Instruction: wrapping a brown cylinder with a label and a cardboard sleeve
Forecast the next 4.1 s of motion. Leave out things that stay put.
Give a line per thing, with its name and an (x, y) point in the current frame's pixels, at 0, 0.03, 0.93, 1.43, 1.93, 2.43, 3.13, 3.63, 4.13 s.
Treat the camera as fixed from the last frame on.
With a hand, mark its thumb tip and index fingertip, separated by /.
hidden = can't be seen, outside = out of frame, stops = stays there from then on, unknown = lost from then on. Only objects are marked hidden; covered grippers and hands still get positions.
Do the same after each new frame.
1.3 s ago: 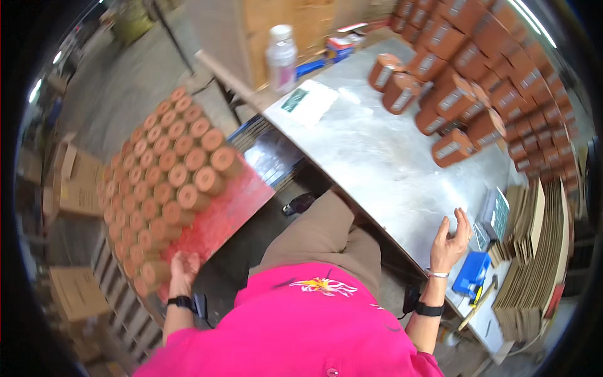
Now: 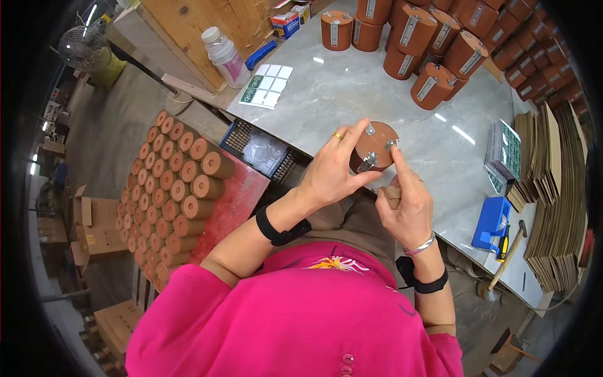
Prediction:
brown cylinder with label: (374, 147) (373, 147) (373, 143) (371, 150) (363, 149) (366, 148) (363, 130) (381, 147) (371, 139)
small brown cardboard piece: (391, 195) (390, 196) hidden hidden hidden hidden (405, 138) (417, 109) (402, 117)
left hand: (376, 176)/(366, 119) (375, 176)/(365, 120) (372, 172)/(362, 122) (387, 171)/(374, 126) (381, 166)/(378, 142) (357, 124)/(377, 129) (333, 105)/(370, 107) (351, 124)/(386, 131) (339, 114)/(377, 118)
right hand: (387, 191)/(399, 147) (386, 192)/(397, 147) (396, 194)/(388, 147) (369, 138)/(370, 121) (354, 139)/(359, 123) (386, 126)/(393, 101) (397, 148)/(414, 117) (395, 101)/(399, 96) (388, 105)/(391, 95)

